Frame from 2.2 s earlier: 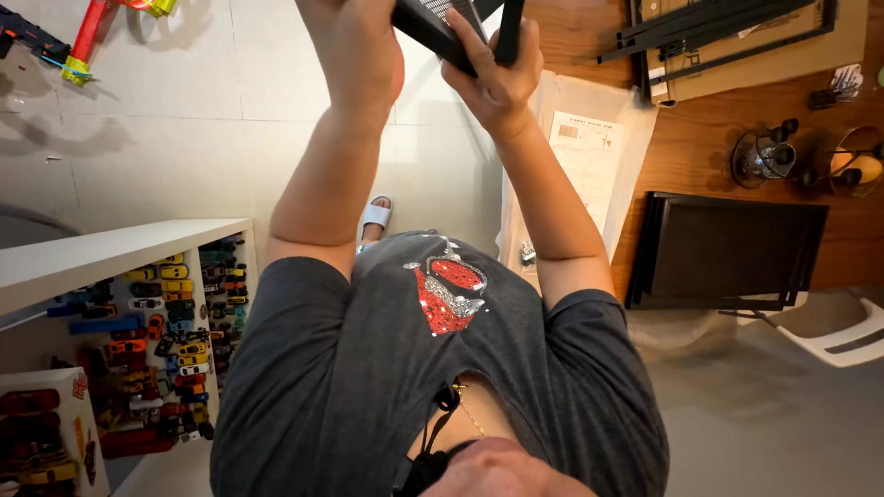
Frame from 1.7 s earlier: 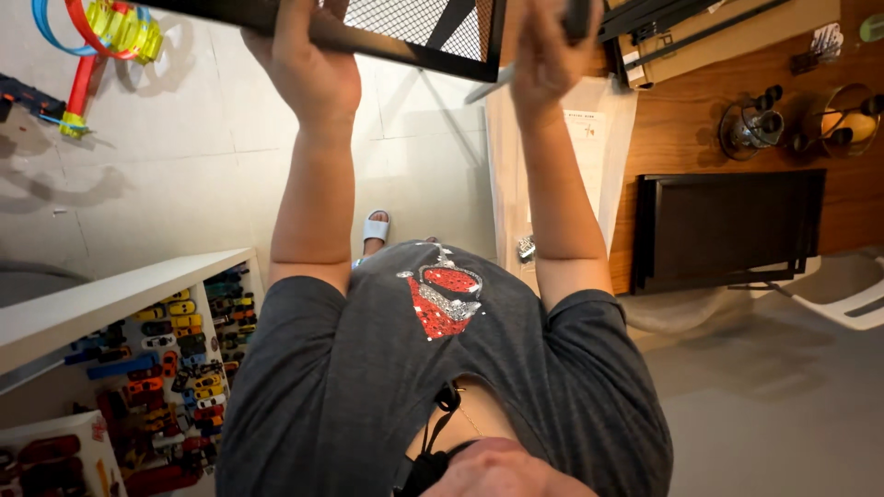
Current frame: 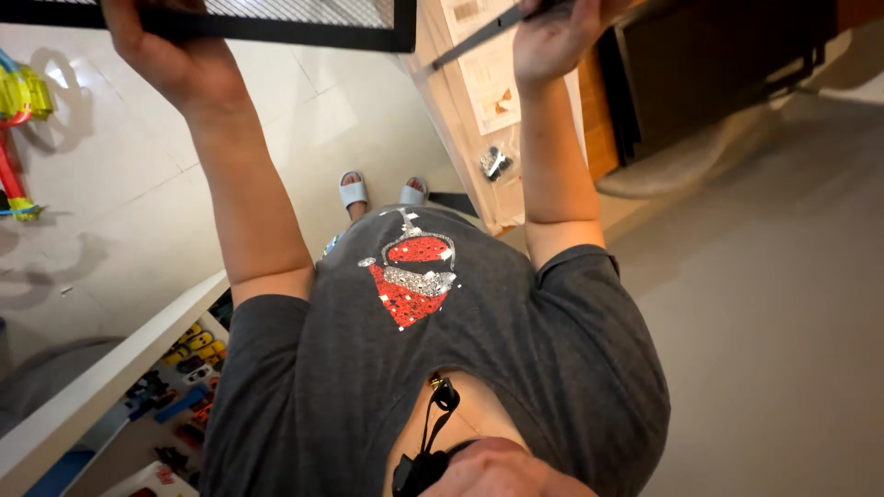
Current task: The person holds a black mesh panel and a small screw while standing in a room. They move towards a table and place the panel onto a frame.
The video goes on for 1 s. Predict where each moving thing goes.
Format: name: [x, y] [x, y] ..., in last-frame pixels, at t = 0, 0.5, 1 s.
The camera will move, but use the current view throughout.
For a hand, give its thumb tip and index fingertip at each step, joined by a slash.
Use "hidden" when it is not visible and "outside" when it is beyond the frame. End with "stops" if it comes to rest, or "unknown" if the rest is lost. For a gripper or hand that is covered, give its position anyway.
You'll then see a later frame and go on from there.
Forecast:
black mesh panel: [283, 14] outside outside

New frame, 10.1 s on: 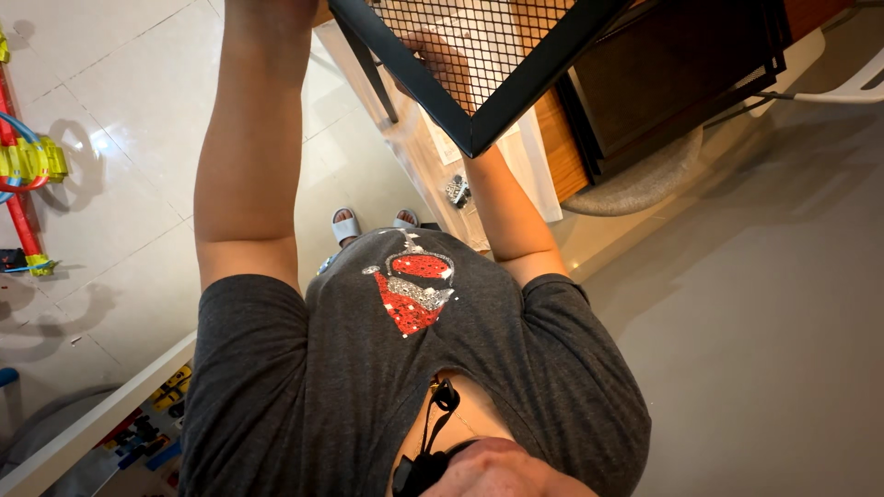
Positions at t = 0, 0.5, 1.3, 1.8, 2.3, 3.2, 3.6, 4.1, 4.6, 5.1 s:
right hand: [418, 57]/[419, 44] [417, 51]/[418, 38] outside outside outside outside outside outside unknown

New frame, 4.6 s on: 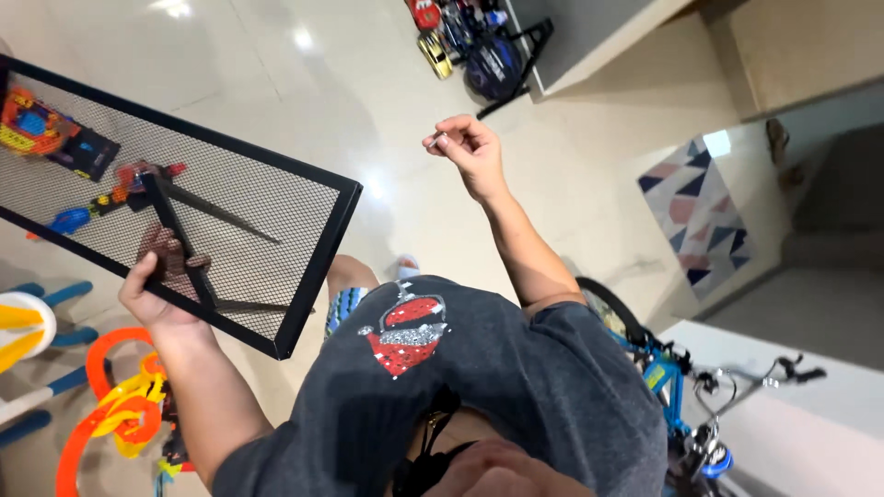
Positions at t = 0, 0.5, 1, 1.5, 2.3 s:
black mesh panel: [152, 200] [49, 9] outside outside outside
black metal U-shaped bracket: [180, 235] [49, 31] outside outside outside
small screw: [435, 139] outside outside outside outside
left hand: [148, 259]/[156, 236] outside/[17, 15] outside outside outside
right hand: [442, 140]/[440, 130] outside outside outside outside

